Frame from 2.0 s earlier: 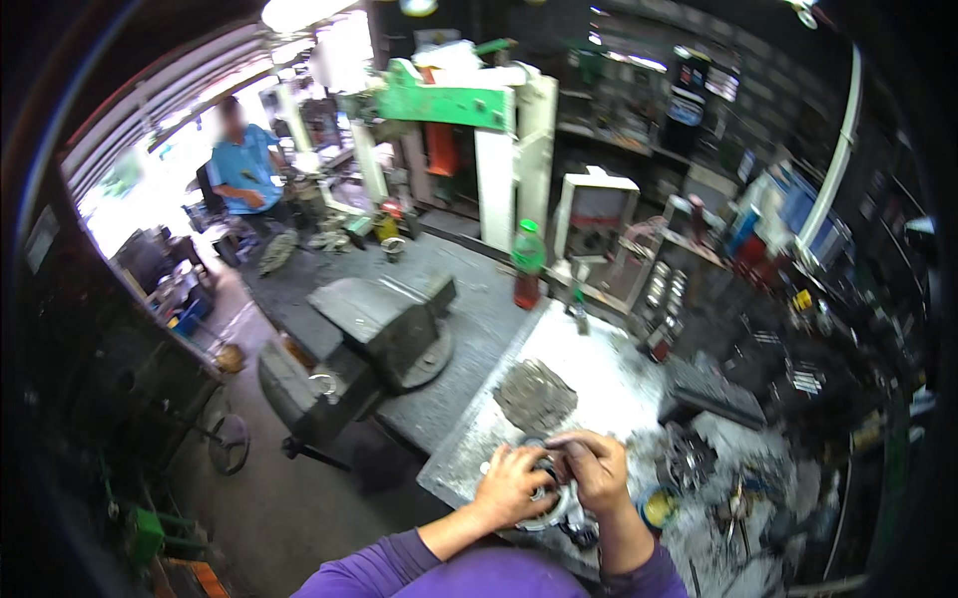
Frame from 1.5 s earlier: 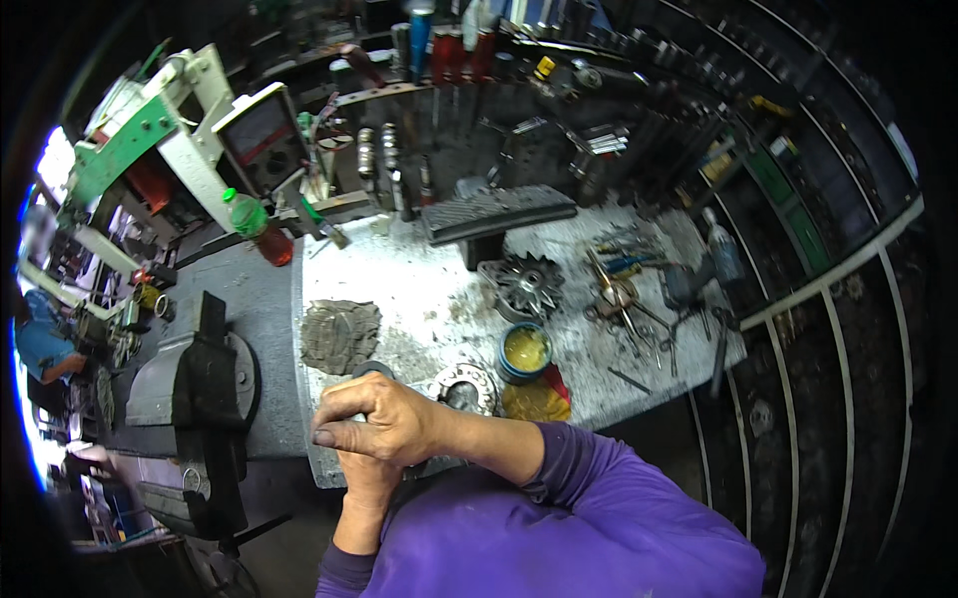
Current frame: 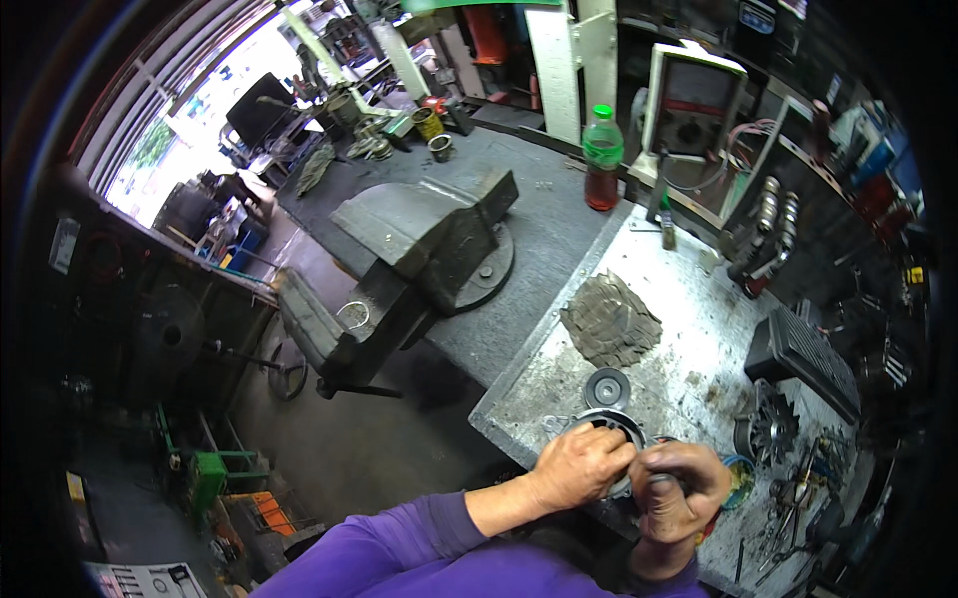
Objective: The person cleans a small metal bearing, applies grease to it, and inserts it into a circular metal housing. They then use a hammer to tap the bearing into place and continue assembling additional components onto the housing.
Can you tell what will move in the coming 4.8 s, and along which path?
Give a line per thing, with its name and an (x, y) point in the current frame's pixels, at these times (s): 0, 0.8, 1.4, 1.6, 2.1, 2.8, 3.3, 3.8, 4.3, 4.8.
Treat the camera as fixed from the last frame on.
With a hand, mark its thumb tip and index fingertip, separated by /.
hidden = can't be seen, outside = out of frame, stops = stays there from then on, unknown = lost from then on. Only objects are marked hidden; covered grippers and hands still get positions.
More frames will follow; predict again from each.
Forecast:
blue-handled screwdriver: (660, 484) (668, 488) hidden hidden hidden hidden hidden (682, 531) (668, 521) (655, 515)
left hand: (619, 469)/(623, 454) (626, 461)/(632, 447) (621, 477)/(621, 463) (620, 479)/(622, 466) (617, 480)/(621, 468) (614, 482)/(616, 473) (611, 481)/(615, 471) (605, 411)/(609, 375) (562, 461)/(554, 411) (614, 463)/(616, 447)
right hand: (640, 484)/(638, 462) (660, 518)/(634, 472) (620, 533)/(608, 519) (628, 536)/(618, 526) (623, 529)/(616, 517) (613, 508)/(618, 489) (611, 533)/(618, 508) (711, 574)/(683, 505) (708, 550)/(685, 469) (682, 531)/(657, 466)

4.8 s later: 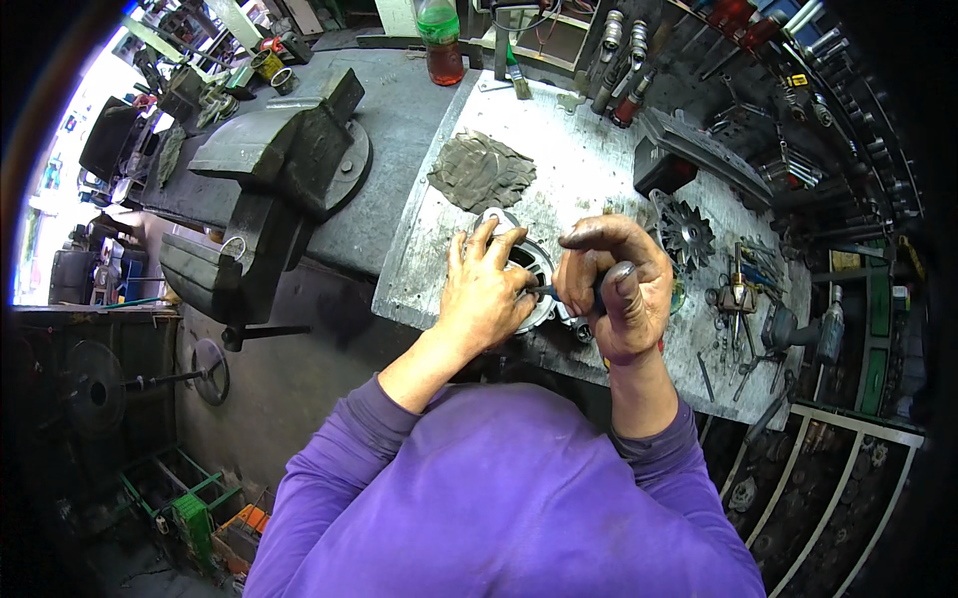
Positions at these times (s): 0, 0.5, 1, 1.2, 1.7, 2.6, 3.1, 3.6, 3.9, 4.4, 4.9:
blue-handled screwdriver: (584, 293) (566, 281) (579, 277) (570, 263) (557, 256) (572, 264) (565, 275) (551, 265) (562, 274) (563, 242) hidden
left hand: (530, 298)/(526, 281) (537, 294)/(530, 275) (539, 298)/(530, 280) (537, 299)/(529, 278) (534, 296)/(527, 275) (540, 291)/(530, 272) (535, 292)/(531, 269) (540, 292)/(525, 246) (540, 313)/(535, 284) (534, 320)/(531, 304) (534, 327)/(535, 311)
right hand: (621, 290)/(564, 249) (567, 241)/(555, 240) (576, 305)/(557, 298) (567, 194)/(559, 201) (553, 213)/(553, 222) (557, 300)/(554, 292) (559, 306)/(539, 293) (554, 300)/(540, 293) (551, 332)/(517, 335) (530, 269)/(515, 226) (551, 374)/(523, 350)

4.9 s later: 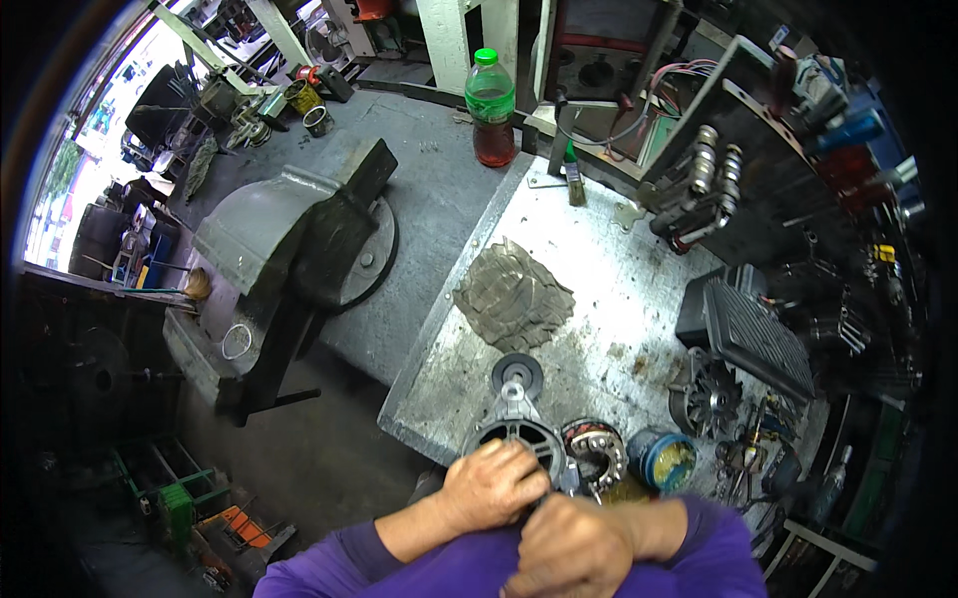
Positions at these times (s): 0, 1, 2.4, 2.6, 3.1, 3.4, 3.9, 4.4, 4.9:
round spoked metal housing: (516, 454) (513, 449) (509, 462) (515, 443) (513, 442) (515, 458) (518, 442) (525, 437) (531, 433)
blue-handled screwdriver: hidden hidden (561, 531) (572, 537) (587, 568) (570, 559) (573, 556) (539, 541) (561, 505)
left hand: (532, 492)/(535, 479) (534, 493)/(531, 477) (516, 471)/(539, 445) (523, 413)/(541, 382) (479, 454)/(439, 395) (514, 477)/(516, 449) (533, 458)/(532, 444) (539, 452)/(541, 435) (542, 455)/(544, 436)
right hand: outside/(497, 590) outside/(489, 597) (562, 537)/(536, 504) (575, 512)/(539, 492) (648, 570)/(601, 529) (596, 546)/(554, 512) (597, 551)/(558, 516) (522, 540)/(511, 513) (602, 476)/(583, 457)

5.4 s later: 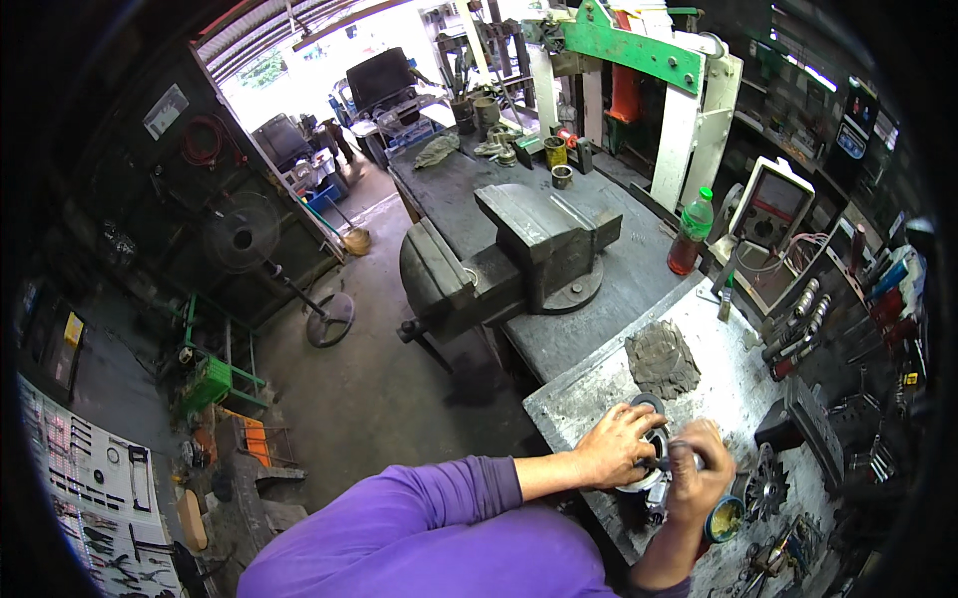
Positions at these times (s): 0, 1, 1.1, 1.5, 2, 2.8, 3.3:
blue-handled screwdriver: (678, 460) (677, 464) (675, 463) (672, 483) (675, 485) (680, 489) hidden
left hand: (641, 474)/(648, 456) (643, 472)/(658, 444) (645, 471)/(662, 440) (634, 491)/(649, 467) (634, 493)/(643, 478) (640, 487)/(649, 472) (639, 491)/(644, 479)
right hand: (680, 442)/(677, 441) (664, 484)/(659, 476) (667, 484)/(659, 474) (660, 519)/(636, 500) (664, 463)/(665, 452) (654, 516)/(636, 488) (658, 485)/(661, 471)

